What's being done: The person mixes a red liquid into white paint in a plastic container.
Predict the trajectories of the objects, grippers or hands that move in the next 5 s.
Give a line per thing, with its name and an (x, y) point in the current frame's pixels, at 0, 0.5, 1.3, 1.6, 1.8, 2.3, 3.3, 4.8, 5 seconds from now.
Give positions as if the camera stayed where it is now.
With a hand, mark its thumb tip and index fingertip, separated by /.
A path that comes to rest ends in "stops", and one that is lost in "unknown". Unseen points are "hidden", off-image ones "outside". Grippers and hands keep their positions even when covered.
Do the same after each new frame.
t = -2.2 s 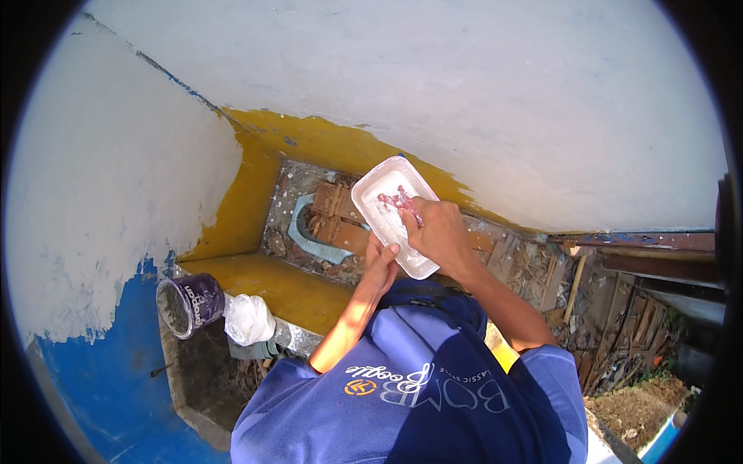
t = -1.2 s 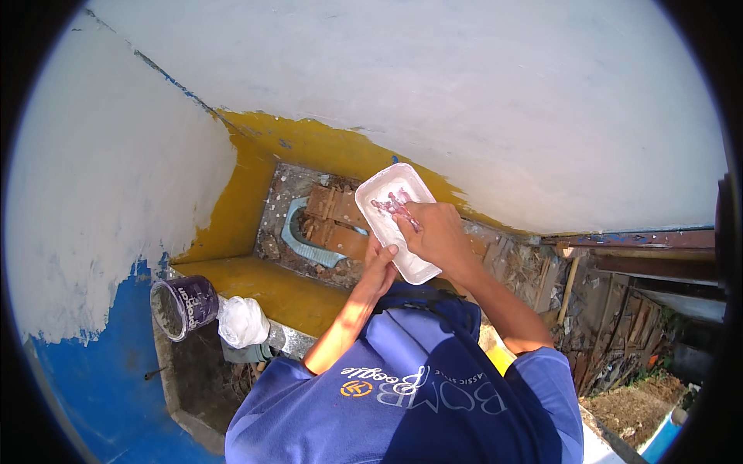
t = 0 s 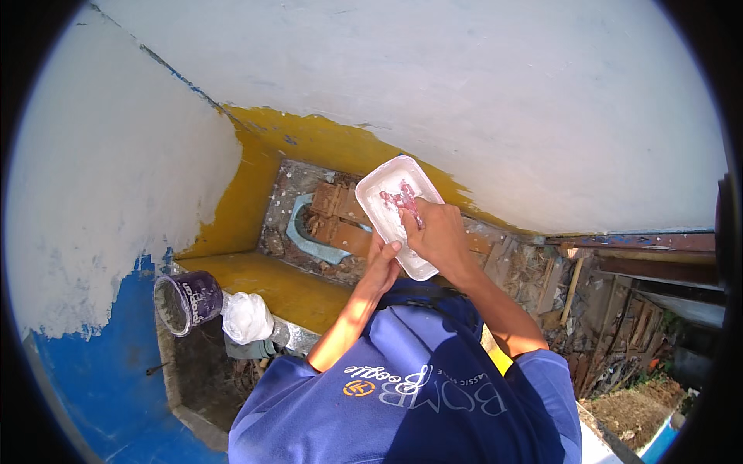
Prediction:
small red-handled paintbrush: (404, 200) (405, 198) (404, 200) (395, 206) (404, 201) (422, 191) (411, 214) (398, 214) (399, 210)
right hand: (409, 210)/(420, 215) (410, 210)/(419, 212) (404, 214)/(414, 217) (401, 216)/(411, 220) (404, 215)/(414, 219) (423, 203)/(430, 207) (421, 220)/(425, 222) (404, 222)/(415, 224) (403, 221)/(414, 225)

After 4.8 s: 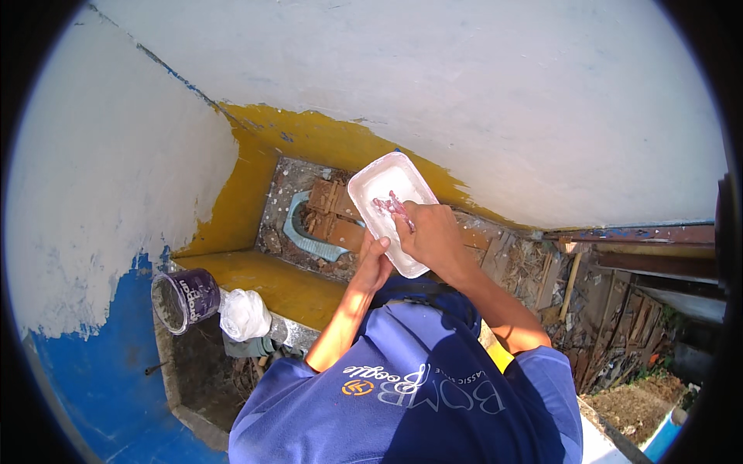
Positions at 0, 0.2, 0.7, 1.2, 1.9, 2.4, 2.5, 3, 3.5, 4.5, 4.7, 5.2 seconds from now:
small red-handled paintbrush: (394, 206) (395, 202) (393, 200) (398, 199) (404, 206) (394, 203) (404, 193) (405, 191) (402, 193) (396, 199) (388, 205) (404, 188)
right hand: (400, 214)/(411, 216) (399, 213)/(410, 217) (396, 214)/(409, 219) (399, 211)/(409, 215) (409, 218)/(417, 221) (401, 211)/(412, 214) (404, 207)/(415, 211) (405, 206)/(416, 208) (402, 206)/(412, 210) (398, 213)/(407, 214) (391, 220)/(401, 221) (408, 197)/(414, 200)

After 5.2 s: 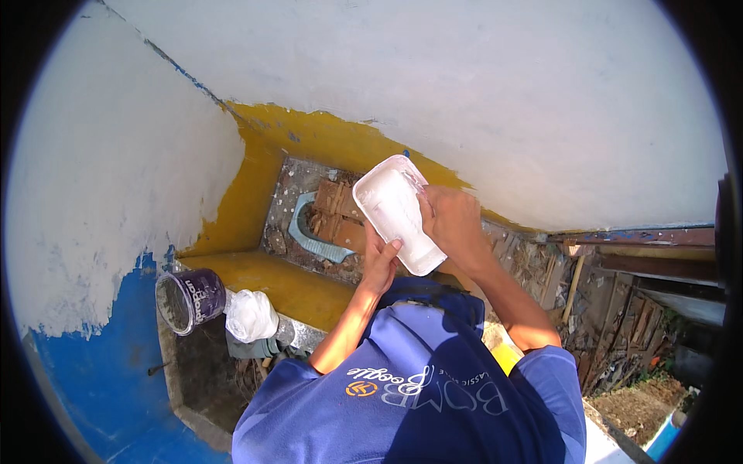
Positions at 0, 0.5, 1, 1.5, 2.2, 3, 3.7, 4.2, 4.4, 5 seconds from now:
small red-handled paintbrush: (418, 189) (401, 211) (404, 188) (399, 192) (384, 202) (391, 204) (401, 190) (396, 193) (389, 200) (391, 199)
left hand: (402, 239)/(385, 204) (389, 237)/(387, 210) (384, 232)/(386, 202) (380, 232)/(382, 200) (380, 234)/(384, 204) (395, 239)/(385, 207) (392, 240)/(382, 206) (395, 238)/(377, 204) (392, 239)/(378, 207) (385, 240)/(376, 206)
right hand: (422, 198)/(428, 201) (403, 224)/(413, 227) (404, 201)/(413, 204) (401, 206)/(413, 211) (388, 216)/(398, 217) (397, 215)/(405, 218) (407, 201)/(415, 204) (399, 202)/(410, 207) (392, 210)/(403, 214) (394, 210)/(402, 210)

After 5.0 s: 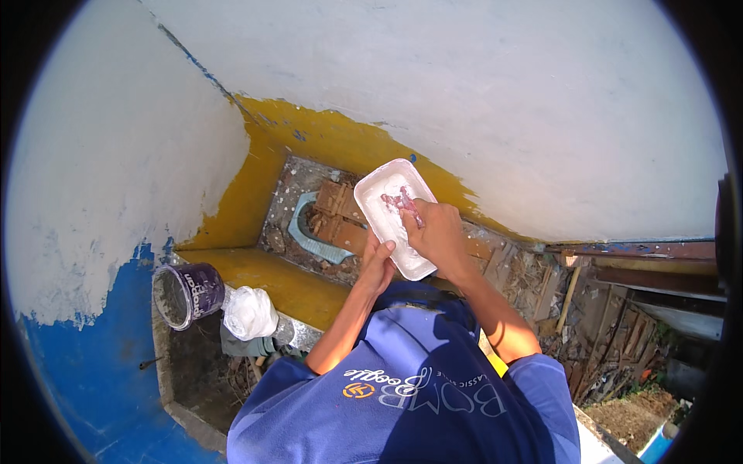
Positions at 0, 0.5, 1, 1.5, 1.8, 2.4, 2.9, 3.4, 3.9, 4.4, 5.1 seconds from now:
small red-handled paintbrush: (403, 202) (397, 211) (399, 209) (403, 213) (403, 212) (420, 186) (412, 196) (409, 196) (409, 195) (422, 200) (425, 197)
right hand: (406, 213)/(413, 213) (404, 219)/(411, 221) (400, 222)/(411, 225) (409, 225)/(415, 227) (408, 223)/(416, 226) (420, 195)/(425, 200) (414, 206)/(421, 210) (413, 207)/(419, 208) (410, 206)/(419, 208) (427, 211)/(433, 213) (430, 208)/(433, 210)

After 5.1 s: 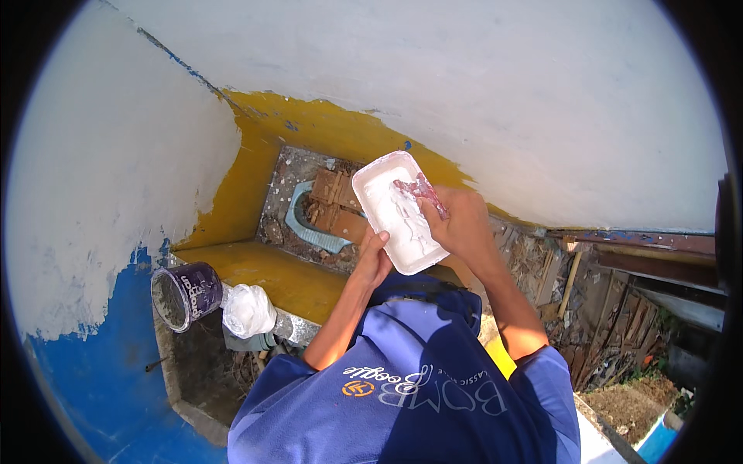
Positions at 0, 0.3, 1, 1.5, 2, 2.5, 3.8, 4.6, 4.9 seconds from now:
pink rectangular plastic container: (402, 212) (403, 214) (396, 211) (396, 214) (397, 210) (393, 209) (389, 213) (385, 217) (385, 220)
small red-handled paintbrush: (419, 190) (409, 195) (394, 196) (400, 186) (405, 194) (400, 194) (398, 190) (382, 214) (376, 199)
left hand: (386, 232)/(390, 207) (390, 237)/(391, 206) (387, 238)/(383, 204) (389, 241)/(383, 205) (391, 237)/(375, 200) (386, 236)/(380, 202) (382, 241)/(372, 204) (372, 244)/(372, 209) (374, 249)/(375, 212)
right hand: (424, 202)/(428, 203) (409, 209)/(420, 211) (397, 211)/(407, 213) (401, 200)/(411, 202) (410, 209)/(418, 211) (401, 211)/(409, 211) (400, 204)/(407, 206) (385, 224)/(396, 226) (380, 210)/(391, 214)

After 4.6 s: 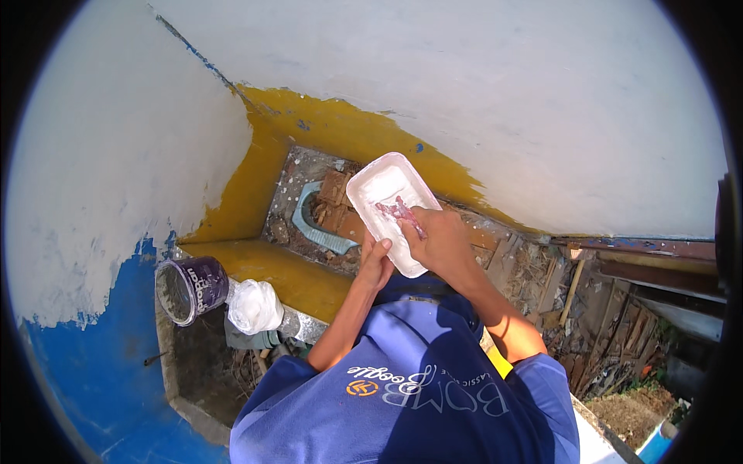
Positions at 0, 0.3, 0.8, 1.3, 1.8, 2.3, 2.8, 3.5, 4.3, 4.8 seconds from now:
small red-handled paintbrush: (399, 211) (395, 195) (388, 199) (421, 187) (405, 209) (408, 194) (404, 194) (414, 207) (393, 198) (394, 199)
left hand: (389, 241)/(387, 207) (390, 246)/(389, 210) (393, 245)/(388, 211) (399, 240)/(383, 203) (398, 240)/(387, 205) (396, 243)/(390, 208) (398, 243)/(389, 207) (404, 240)/(379, 206) (393, 241)/(386, 205) (396, 239)/(388, 205)
right hand: (403, 221)/(413, 223) (398, 207)/(408, 211) (390, 214)/(402, 217) (427, 197)/(433, 200) (410, 219)/(419, 222) (412, 206)/(422, 211) (405, 210)/(413, 212) (418, 222)/(424, 225) (401, 207)/(411, 208) (404, 207)/(413, 210)

